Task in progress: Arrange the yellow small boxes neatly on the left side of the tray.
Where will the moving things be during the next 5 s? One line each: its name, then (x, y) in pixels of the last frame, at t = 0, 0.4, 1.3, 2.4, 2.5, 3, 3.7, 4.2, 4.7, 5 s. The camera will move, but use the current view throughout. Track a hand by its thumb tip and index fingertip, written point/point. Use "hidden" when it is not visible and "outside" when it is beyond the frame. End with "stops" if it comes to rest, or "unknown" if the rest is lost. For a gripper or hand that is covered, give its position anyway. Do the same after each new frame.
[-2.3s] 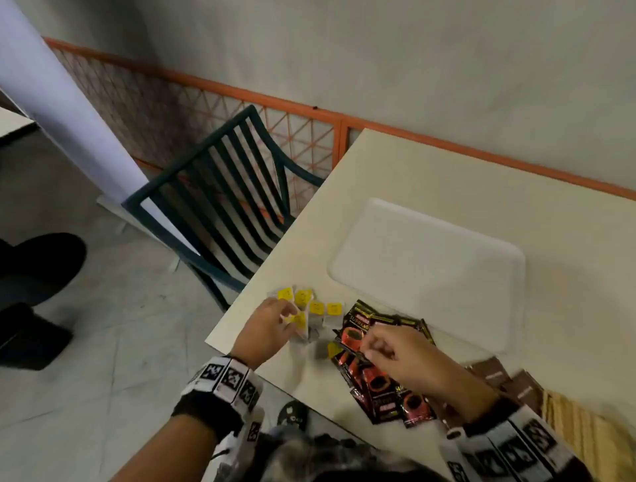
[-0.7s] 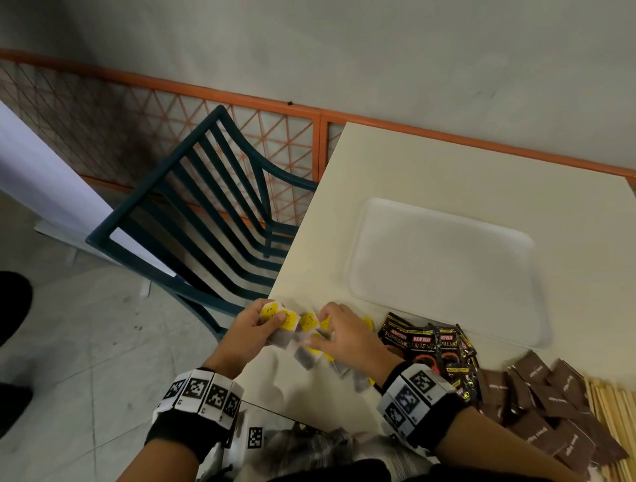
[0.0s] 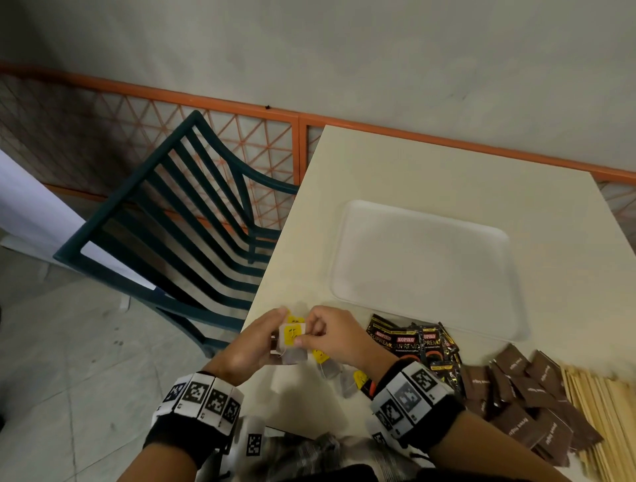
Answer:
yellow-tagged tea bag: hidden hidden hidden (352, 382) (348, 381) (308, 336) (318, 310) (404, 282) (445, 268) (425, 237)
yellow-tagged tea bag: hidden (311, 333) (311, 333) (311, 333) (311, 333) hidden hidden hidden (399, 263) (349, 266)
left hand: (289, 308)/(303, 323) (285, 314)/(289, 317) (282, 320)/(282, 319) (268, 300)/(278, 303) (266, 300)/(276, 302) (262, 302)/(272, 314) (288, 296)/(297, 298) (410, 280)/(410, 279) (425, 264)/(416, 263) (363, 268)/(363, 264)
right hand: (294, 340)/(304, 334) (346, 330)/(364, 314) (318, 368)/(325, 351) (353, 376)/(349, 360) (348, 375)/(345, 363) (301, 340)/(300, 311) (307, 313)/(314, 296) (397, 285)/(409, 288) (444, 270)/(440, 268) (425, 240)/(424, 239)

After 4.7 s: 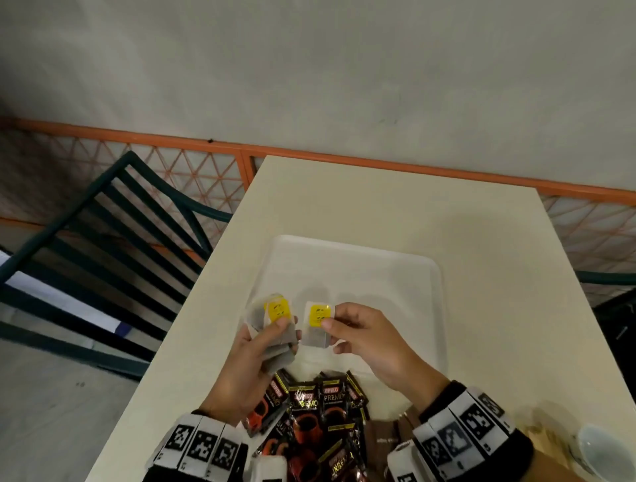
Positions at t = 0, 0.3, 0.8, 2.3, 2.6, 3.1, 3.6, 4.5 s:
yellow-tagged tea bag: (318, 323) (322, 280) (278, 249) (276, 242) stops
yellow-tagged tea bag: (278, 316) (240, 314) (215, 288) (244, 259) (253, 264) (298, 251) (300, 249) (289, 239)
yellow-tagged tea bag: hidden hidden hidden hidden (236, 258) (231, 267) (236, 268) (251, 270)
left hand: (293, 321)/(291, 317) (247, 321)/(251, 315) (222, 289)/(223, 286) (236, 252)/(257, 271) (239, 255)/(252, 271) (235, 266)/(245, 283) (238, 268)/(250, 280) (241, 269)/(248, 274)
right hand: (324, 323)/(318, 321) (328, 283)/(324, 281) (287, 252)/(300, 245) (254, 265)/(256, 263) (259, 269)/(258, 265) (303, 253)/(314, 246) (308, 250)/(316, 245) (249, 267)/(252, 262)

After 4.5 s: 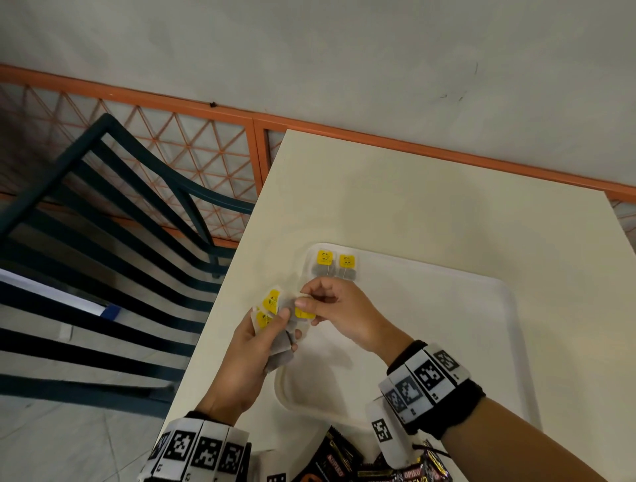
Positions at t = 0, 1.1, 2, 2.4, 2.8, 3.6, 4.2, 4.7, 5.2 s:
yellow-tagged tea bag: (302, 311) (311, 298) (314, 286) stops
yellow-tagged tea bag: hidden (259, 307) (272, 306) (303, 309) (343, 290) (337, 293) stops
yellow-tagged tea bag: hidden hidden hidden hidden hidden hidden hidden (276, 351) (324, 335)
yellow-tagged tea bag: hidden hidden hidden hidden hidden hidden hidden (262, 326) (270, 337)
left hand: (288, 309)/(293, 312) (272, 309)/(273, 308) (274, 309)/(284, 306) (289, 309)/(294, 306) (278, 309)/(286, 309) (301, 320)/(300, 308) (268, 323)/(276, 318) (275, 327)/(280, 305) (283, 325)/(284, 310)
right hand: (295, 302)/(299, 297) (309, 298)/(315, 285) (317, 272)/(325, 272) (308, 313)/(307, 313) (344, 290)/(353, 294) (301, 321)/(304, 328) (307, 323)/(314, 327) (307, 312)/(309, 337) (328, 343)/(332, 340)

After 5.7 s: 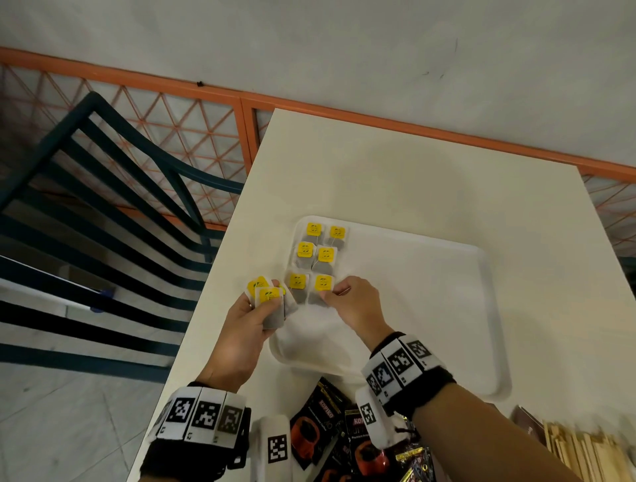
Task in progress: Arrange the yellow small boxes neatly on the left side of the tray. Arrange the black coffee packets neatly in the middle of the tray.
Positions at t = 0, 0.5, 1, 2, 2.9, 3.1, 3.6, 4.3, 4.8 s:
yellow-tagged tea bag: hidden (289, 307) (288, 321) stops
yellow-tagged tea bag: (269, 302) (271, 313) (247, 324) (317, 321) stops
yellow-tagged tea bag: (256, 287) (262, 295) (239, 303) (267, 333) (299, 340) stops
bunch of black coffee packets: hidden hidden hidden hidden (312, 427) (312, 427) (334, 415) (318, 439) (324, 431)
left hand: (278, 295)/(284, 283) (278, 307)/(288, 291) (254, 318)/(258, 308) (269, 326)/(275, 335) (297, 337)/(285, 313) (324, 371)/(323, 362) (372, 440)/(366, 433) (341, 439)/(350, 425) (347, 430)/(370, 431)
right hand: (321, 289)/(334, 293) (298, 310)/(298, 301) (292, 327)/(298, 323) (317, 323)/(325, 326) (370, 354)/(372, 350) (386, 400)/(387, 375) (391, 438)/(389, 417) outside/(382, 445) outside/(413, 480)

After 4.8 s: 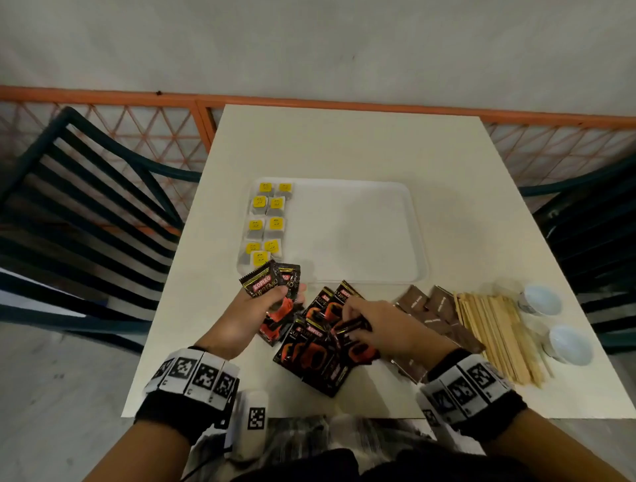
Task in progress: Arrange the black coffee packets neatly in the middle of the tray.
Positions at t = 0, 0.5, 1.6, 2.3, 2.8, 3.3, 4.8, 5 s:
bunch of black coffee packets: (274, 296) (274, 289) (234, 297) (242, 295) (216, 308) (207, 290) (283, 243) (275, 241)
left hand: (287, 286)/(303, 284) (293, 270)/(304, 268) (249, 282)/(258, 283) (237, 252)/(282, 262) (225, 299)/(245, 276) (213, 288)/(213, 253) (315, 235)/(309, 219) (304, 226)/(295, 216)
right hand: (348, 332)/(344, 321) (277, 276)/(274, 254) (289, 338)/(281, 317) (243, 291)/(251, 234) (221, 315)/(234, 269) (267, 314)/(303, 297) (327, 238)/(329, 237) (323, 228)/(320, 229)

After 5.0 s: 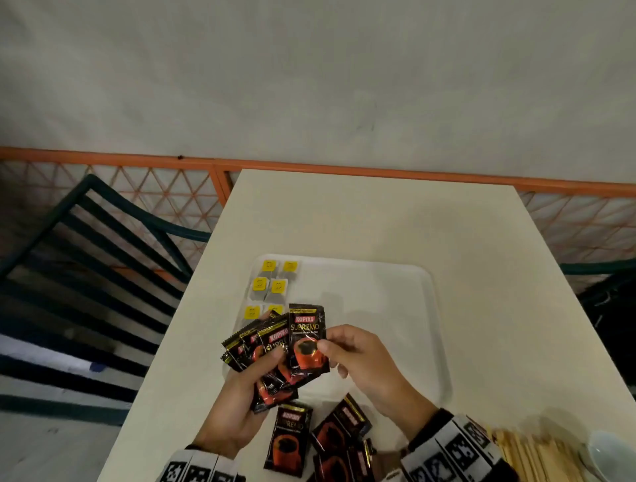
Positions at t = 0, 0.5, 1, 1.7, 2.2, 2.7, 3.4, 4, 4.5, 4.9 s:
bunch of black coffee packets: (260, 358) (222, 336) (226, 327) (246, 303) (251, 311) (247, 310) (252, 303) (250, 317) (247, 318) (255, 313)
black coffee packet: (308, 338) (308, 270) (302, 259) (286, 240) stops
black coffee packet: (279, 350) (238, 315) (241, 303) (265, 286) (313, 278) (331, 263) (316, 252) stops
black coffee packet: hidden hidden hidden hidden (261, 300) (254, 297) (263, 289) (295, 285) (305, 280) (298, 266)
left hand: (291, 352)/(288, 326) (238, 330)/(240, 304) (243, 322)/(244, 296) (271, 294)/(269, 282) (266, 300)/(272, 293) (266, 302)/(271, 299) (269, 289)/(277, 284) (268, 312)/(274, 303) (260, 310)/(267, 299) (268, 304)/(276, 295)
right hand: (319, 344)/(317, 342) (323, 281)/(327, 278) (319, 272)/(325, 269) (279, 294)/(281, 294) (323, 288)/(321, 286) (344, 268)/(350, 267) (277, 289)/(282, 293) (307, 282)/(307, 280) (317, 274)/(321, 271) (282, 275)/(287, 282)

